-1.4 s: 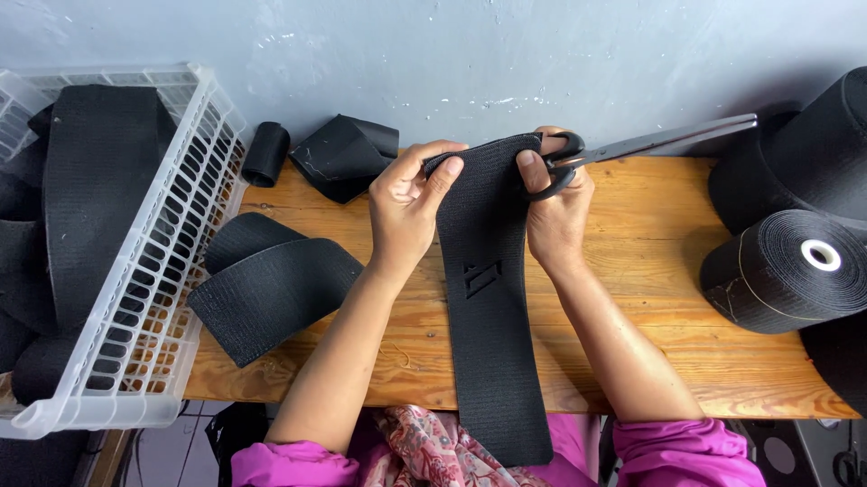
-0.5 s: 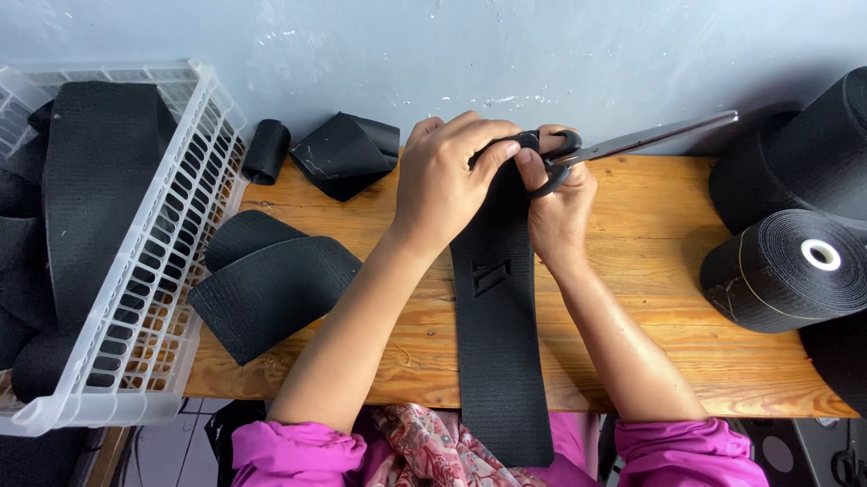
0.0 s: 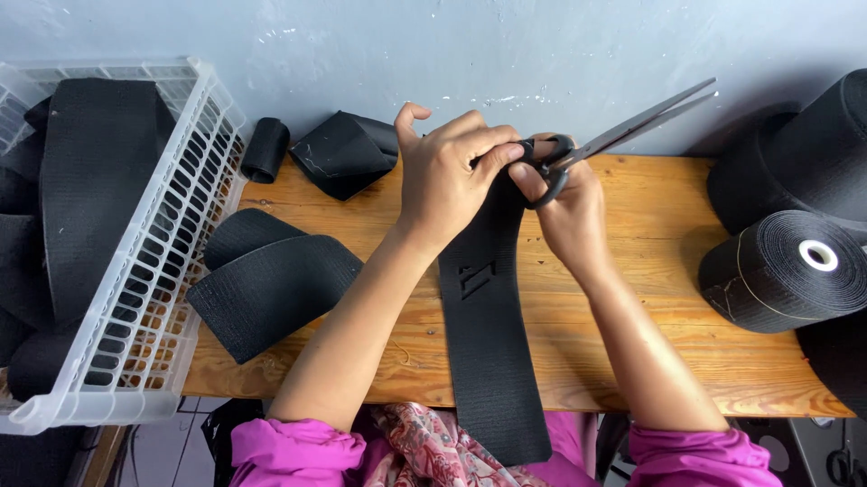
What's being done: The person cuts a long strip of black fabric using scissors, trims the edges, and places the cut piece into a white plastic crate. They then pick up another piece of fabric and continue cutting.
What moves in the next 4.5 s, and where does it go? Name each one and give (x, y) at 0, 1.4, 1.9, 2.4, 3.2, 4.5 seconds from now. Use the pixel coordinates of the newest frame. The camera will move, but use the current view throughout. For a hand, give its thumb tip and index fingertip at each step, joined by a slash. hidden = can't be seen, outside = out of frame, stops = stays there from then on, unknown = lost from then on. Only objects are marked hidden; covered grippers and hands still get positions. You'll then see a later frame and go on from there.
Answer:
black-handled scissors: (589, 149) (580, 156) (574, 155) (574, 156) (568, 204) (555, 210)
left hand: (519, 145)/(518, 141) (523, 146)/(519, 136) (518, 144)/(515, 141) (518, 143)/(514, 143) (520, 170)/(517, 164) (528, 184)/(513, 184)
right hand: (509, 166)/(519, 163) (515, 175)/(533, 179) (512, 175)/(529, 180) (514, 176)/(529, 180) (549, 246)/(582, 226) (545, 258)/(581, 236)

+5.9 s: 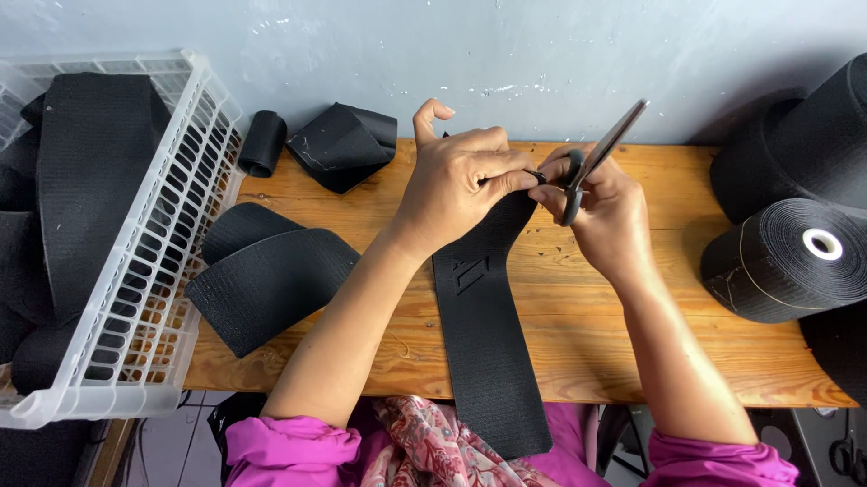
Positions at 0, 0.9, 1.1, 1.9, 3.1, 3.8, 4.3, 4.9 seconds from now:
black-handled scissors: (587, 168) (634, 150) (634, 150) (631, 149) (590, 179) (575, 181) (587, 190) (600, 199)
black template strip with cut-out logo: (478, 300) (473, 290) (473, 288) (468, 288) (481, 318) (472, 319) stops
left hand: (539, 178)/(533, 169) (477, 160)/(477, 158) (487, 154)/(487, 146) (476, 160)/(475, 154) (525, 182)/(529, 172) (517, 189)/(521, 179) (523, 195)/(528, 188) (533, 208)/(535, 194)
right hand: (532, 189)/(549, 182) (557, 166)/(573, 174) (561, 169)/(574, 175) (557, 166)/(571, 172) (608, 233)/(632, 176) (593, 234)/(619, 172) (604, 238)/(648, 180) (623, 245)/(666, 188)

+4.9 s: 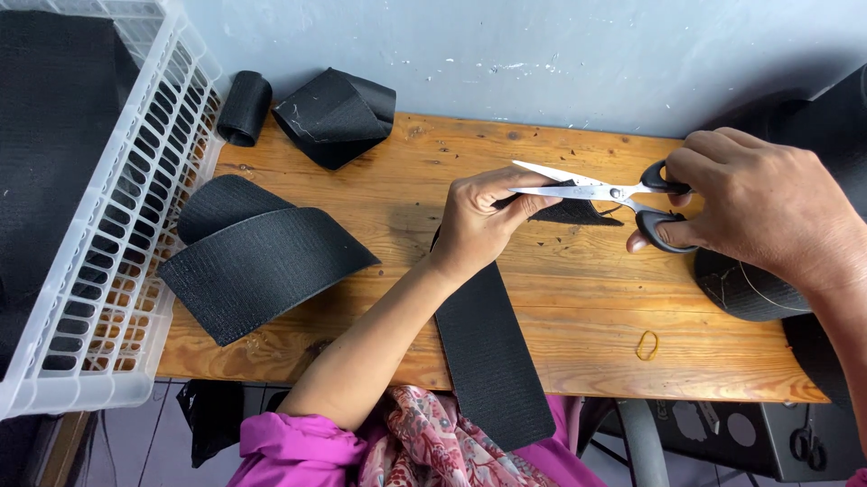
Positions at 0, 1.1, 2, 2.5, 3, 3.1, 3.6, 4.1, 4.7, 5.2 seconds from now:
black-handled scissors: (616, 193) (631, 199) (639, 202) (645, 207) (647, 207) (645, 207) (662, 178) (572, 202) (542, 222) (541, 221)
black template strip with cut-out logo: (481, 318) (479, 325) (477, 326) (474, 327) (473, 328) (473, 327) (474, 326) (479, 274) (475, 234) (483, 234)
left hand: (554, 200)/(558, 186) (567, 214)/(571, 192) (573, 216)/(574, 192) (575, 225)/(567, 214) (577, 230)/(545, 227) (576, 226)/(533, 229) (577, 226)/(556, 226) (501, 126)/(492, 135) (377, 71)/(377, 89) (356, 58)/(360, 82)
right hand: (636, 242)/(686, 187) (647, 237)/(711, 194) (644, 230)/(708, 192) (651, 228)/(716, 196) (654, 227)/(720, 192) (652, 231)/(715, 194) (667, 210)/(708, 188) (570, 223)/(608, 208) (551, 239)/(562, 210) (591, 202)/(489, 161)

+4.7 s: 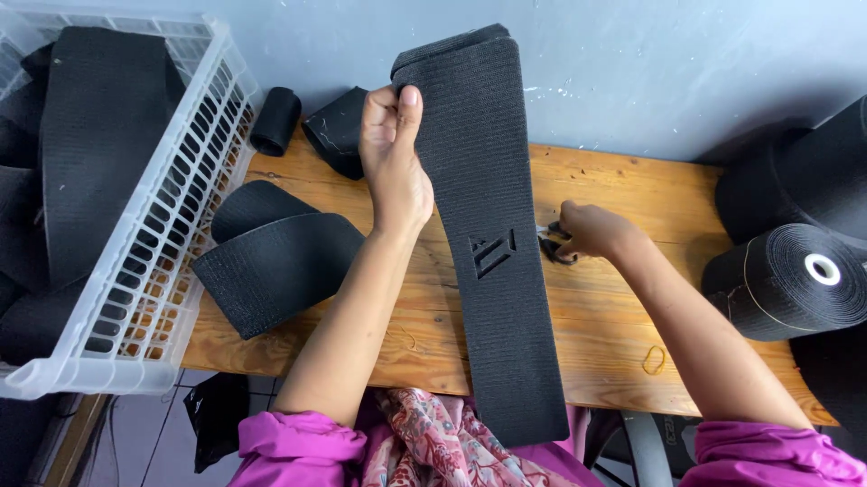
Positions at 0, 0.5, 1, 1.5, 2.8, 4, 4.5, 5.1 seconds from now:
black template strip with cut-out logo: (492, 243) (500, 244) (494, 240) (479, 199) (488, 287) (482, 237) (486, 238) (494, 232)
cut black fabric strip: hidden (573, 367) (566, 373) (374, 56) (443, 15) (92, 184) (53, 258) (87, 226)
left hand: (410, 94)/(408, 109) (393, 82)/(395, 103) (434, 105)/(421, 81) (443, 136)/(438, 117) (455, 234)/(419, 209) (465, 242)/(443, 206) (475, 239)/(461, 214) (457, 219)/(447, 188)
right hand: (561, 255)/(572, 228) (601, 215)/(506, 177) (506, 214)/(506, 198) (488, 208)/(495, 198) (502, 1)/outside (100, 232)/(99, 227) (113, 253)/(87, 235) (494, 203)/(520, 150)

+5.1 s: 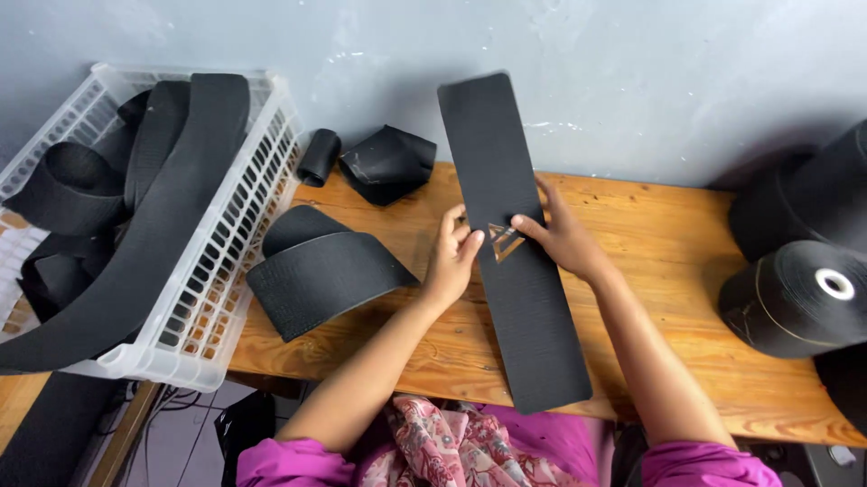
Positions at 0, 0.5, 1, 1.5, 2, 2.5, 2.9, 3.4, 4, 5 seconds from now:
black template strip with cut-out logo: (512, 243) (554, 307) (537, 267) (658, 275) (658, 275) (529, 260) (508, 250) (521, 261) (501, 280) (469, 284)
long loosely rolled black fabric strip: (322, 275) (313, 269) (387, 230) (484, 270) (502, 277) (495, 265) (499, 253) (512, 255) (517, 258) (476, 235)
left hand: (478, 232)/(469, 205) (396, 290)/(386, 238) (410, 202)/(426, 170) (529, 218)/(552, 165) (507, 268)/(495, 235) (492, 247)/(480, 231) (553, 170)/(569, 156) (555, 179)/(558, 175) (563, 185)/(570, 137) (367, 251)/(341, 190)
right hand: (511, 216)/(535, 170) (532, 262)/(526, 243) (496, 256)/(488, 233) (554, 237)/(573, 253) (619, 267)/(635, 252) (623, 236)/(647, 229) (582, 205)/(593, 188) (585, 210)/(601, 199) (605, 188)/(622, 150) (627, 235)/(620, 228)

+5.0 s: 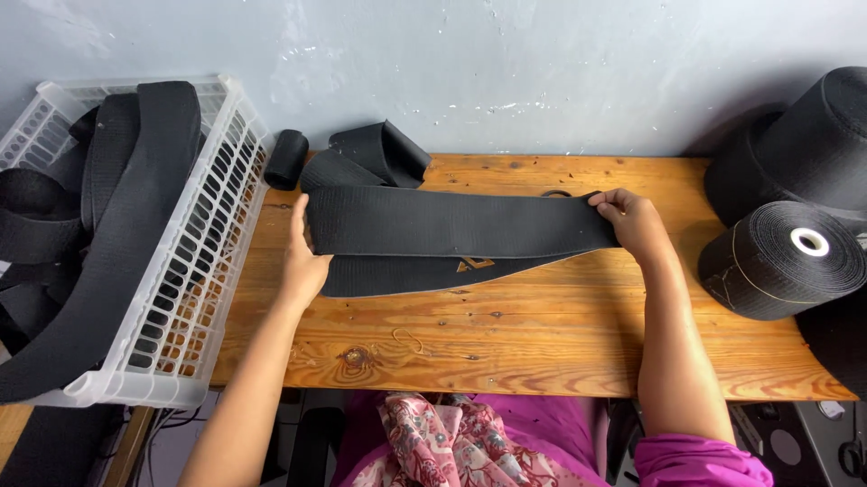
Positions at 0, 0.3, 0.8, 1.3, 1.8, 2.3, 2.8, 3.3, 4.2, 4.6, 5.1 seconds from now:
black template strip with cut-out logo: (447, 273) (455, 283) (455, 279) (451, 285) (452, 286) (461, 297) (469, 299) (506, 225) (520, 216) hidden hidden
long loosely rolled black fabric strip: (440, 223) (449, 223) (435, 222) (429, 226) (431, 216) (436, 254) (446, 257) (444, 271) (448, 264) stops
left hand: (338, 250)/(305, 189) (318, 249)/(334, 191) (326, 223)/(278, 203) (383, 250)/(276, 203) (353, 231)/(294, 179) (348, 287)/(328, 248) (430, 279)/(415, 226) (417, 307)/(417, 254) (422, 303)/(422, 255) (420, 300)/(424, 252) (416, 300)/(420, 258)
right hand: (599, 210)/(592, 204) (613, 212)/(607, 206) (610, 215)/(604, 210) (602, 218)/(594, 213) (609, 214)/(600, 215) (633, 220)/(625, 207) (635, 213)/(632, 197) (643, 211)/(644, 193) (621, 205)/(643, 197) (628, 218)/(646, 192) (629, 221)/(645, 198)

